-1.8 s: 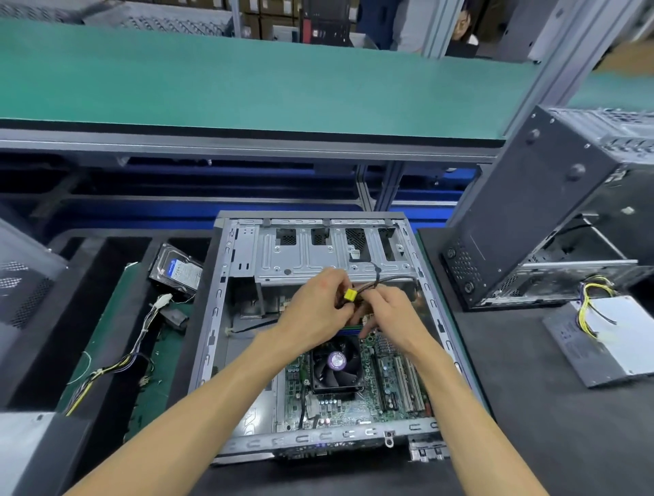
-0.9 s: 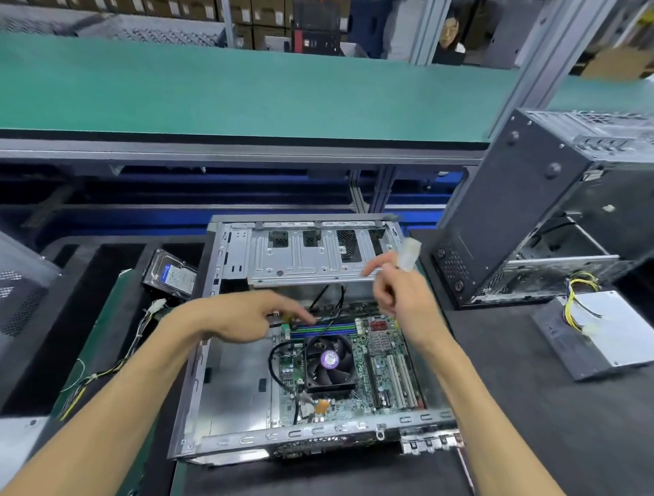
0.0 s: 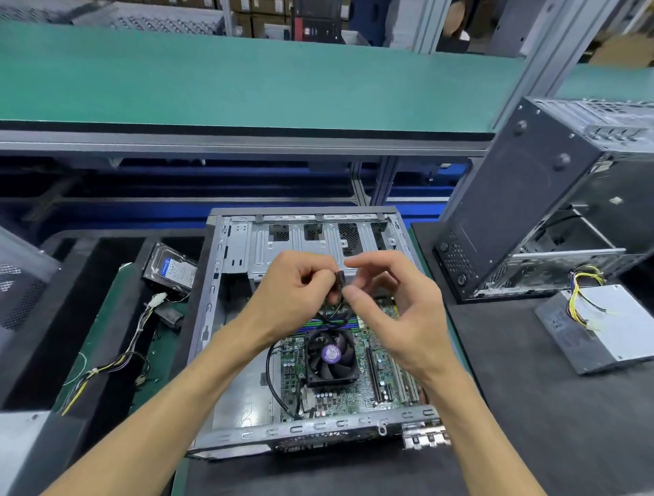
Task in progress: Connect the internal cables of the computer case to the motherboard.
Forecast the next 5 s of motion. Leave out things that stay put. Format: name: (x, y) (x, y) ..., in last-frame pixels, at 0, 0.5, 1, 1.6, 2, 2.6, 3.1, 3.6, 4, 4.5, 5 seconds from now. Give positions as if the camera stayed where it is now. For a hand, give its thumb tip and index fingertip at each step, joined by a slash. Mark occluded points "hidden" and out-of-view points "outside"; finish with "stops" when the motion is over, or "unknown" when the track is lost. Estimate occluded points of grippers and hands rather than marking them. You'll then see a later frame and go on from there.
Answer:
black cable with yellow connector: (373, 305) (373, 305) hidden hidden hidden hidden hidden hidden hidden (383, 320) (397, 275)
black cable with black connector: (339, 281) (332, 279) (351, 277) (377, 313) (387, 304) hidden hidden (364, 328) (368, 331) hidden hidden
left hand: (326, 275)/(331, 300) (322, 271)/(351, 281) (360, 284)/(361, 268) (388, 319)/(381, 309) (387, 300)/(382, 298) (400, 300)/(394, 300) (400, 300)/(396, 295) (390, 294)/(380, 303) (358, 284)/(378, 291) (389, 333)/(386, 305) (392, 284)/(402, 280)
right hand: (347, 286)/(346, 262) (335, 288)/(331, 260) (359, 269)/(357, 288) (428, 277)/(422, 277) (425, 291)/(424, 281) (424, 292)/(424, 283) (425, 292)/(425, 282) (425, 291)/(425, 281) (424, 292)/(424, 282) (426, 292)/(431, 280) (424, 291)/(430, 281)

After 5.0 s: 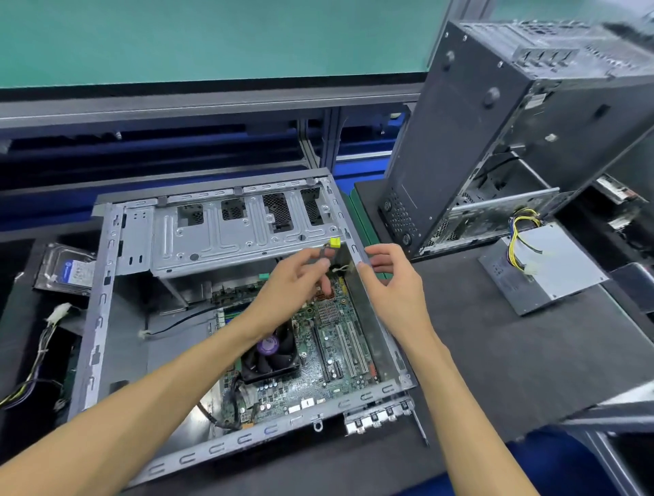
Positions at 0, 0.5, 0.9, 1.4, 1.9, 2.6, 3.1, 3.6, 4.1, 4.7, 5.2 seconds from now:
black cable with yellow connector: (327, 250) (333, 273) (335, 270) (324, 283) (331, 273) (330, 270) hidden hidden hidden hidden hidden
left hand: (325, 260)/(336, 253) (328, 276)/(336, 272) (335, 275)/(340, 265) (334, 278)/(328, 277) (344, 275)/(339, 276) (339, 270)/(337, 273) (338, 271)/(338, 270) stops

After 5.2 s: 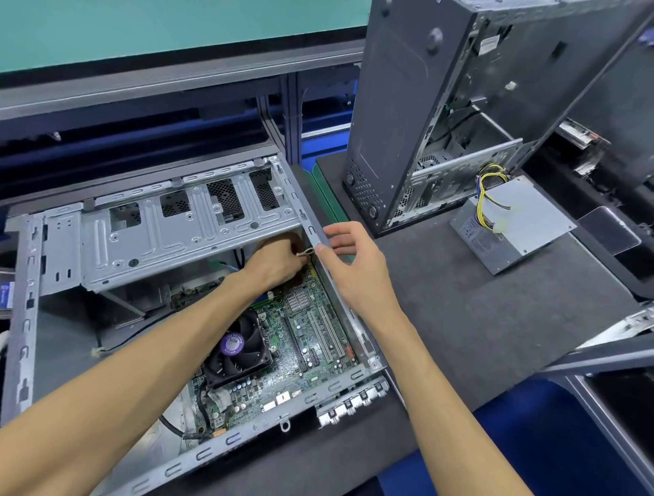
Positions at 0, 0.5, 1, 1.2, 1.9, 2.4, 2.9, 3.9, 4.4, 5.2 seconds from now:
black cable with yellow connector: hidden hidden hidden hidden hidden hidden hidden hidden (307, 275) (269, 267)
left hand: (309, 253)/(303, 252) (313, 252)/(309, 241) (313, 253)/(308, 245) (312, 256)/(307, 249) (311, 251)/(305, 247) (308, 252)/(301, 249) (309, 253)/(300, 243) (311, 256)/(306, 244) (306, 270)/(301, 275) (283, 252)/(284, 258)

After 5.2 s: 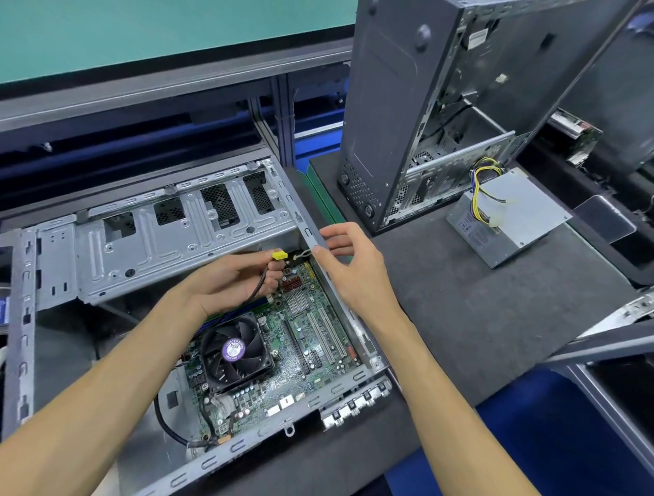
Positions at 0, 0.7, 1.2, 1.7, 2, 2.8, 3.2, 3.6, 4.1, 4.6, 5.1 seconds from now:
black cable with yellow connector: (267, 271) (293, 290) (287, 271) (302, 266) (301, 272) hidden hidden hidden hidden hidden hidden
left hand: (280, 255)/(282, 261) (295, 289)/(294, 288) (298, 263)/(293, 272) (309, 267)/(310, 270) (306, 266)/(298, 273) (313, 268)/(308, 270) (310, 268)/(305, 271) (311, 270)/(306, 277) (309, 268)/(304, 278) (313, 266)/(307, 262) (312, 267)/(310, 270)

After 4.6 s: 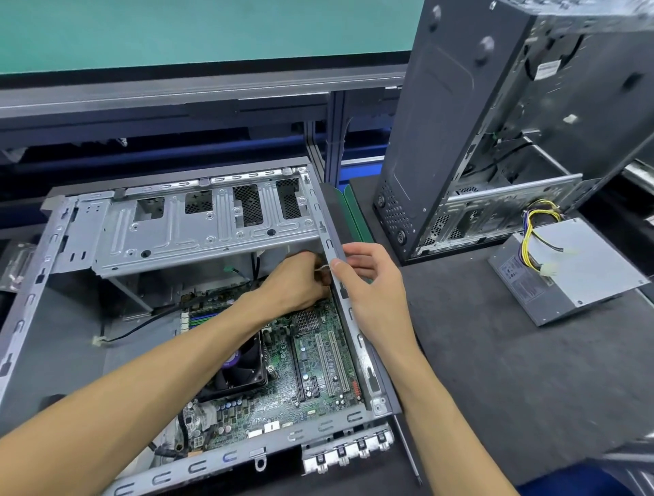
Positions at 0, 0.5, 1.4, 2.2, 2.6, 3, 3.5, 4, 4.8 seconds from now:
thin cable with green connector: (232, 270) (232, 270) (235, 288) (179, 299) (184, 302) (165, 298) (164, 295) (171, 302) (169, 304)
left hand: (331, 284)/(326, 279) (330, 285)/(327, 288) (235, 285)/(238, 288) (192, 302)/(200, 308) (187, 327)/(197, 299) (182, 350)/(191, 318) (180, 357)/(189, 320) (177, 353)/(189, 318) (176, 349)/(191, 318)
right hand: (334, 259)/(343, 248) (334, 259)/(343, 248) (325, 248)/(320, 241) (206, 292)/(206, 291) (210, 289)/(211, 296) (190, 289)/(204, 301) (171, 284)/(208, 308) (179, 296)/(200, 300) (178, 297)/(197, 301)

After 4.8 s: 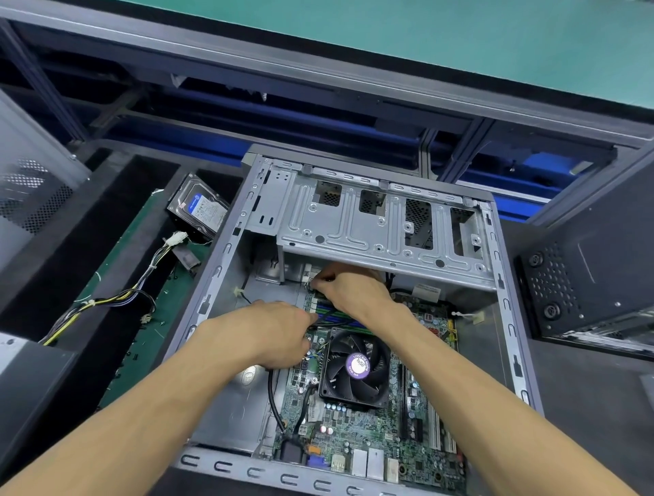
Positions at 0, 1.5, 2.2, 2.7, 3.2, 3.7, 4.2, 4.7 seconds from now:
black cable with orange connector: (271, 389) (271, 389) (271, 389) (276, 362) (366, 373) (394, 439) (494, 374) (496, 324)
left hand: (307, 333)/(319, 305) (300, 310)/(305, 315) (322, 291)/(326, 287) (362, 317)/(358, 317) (379, 313)/(395, 331) (452, 437)/(441, 406) (456, 357)/(478, 364) (420, 293)/(440, 292)
right hand: (313, 280)/(320, 287) (326, 294)/(326, 287) (484, 292)/(478, 251) (499, 292)/(491, 246) (498, 292)/(484, 251) (485, 272)/(474, 263) (497, 278)/(475, 274) (505, 305)/(464, 315)

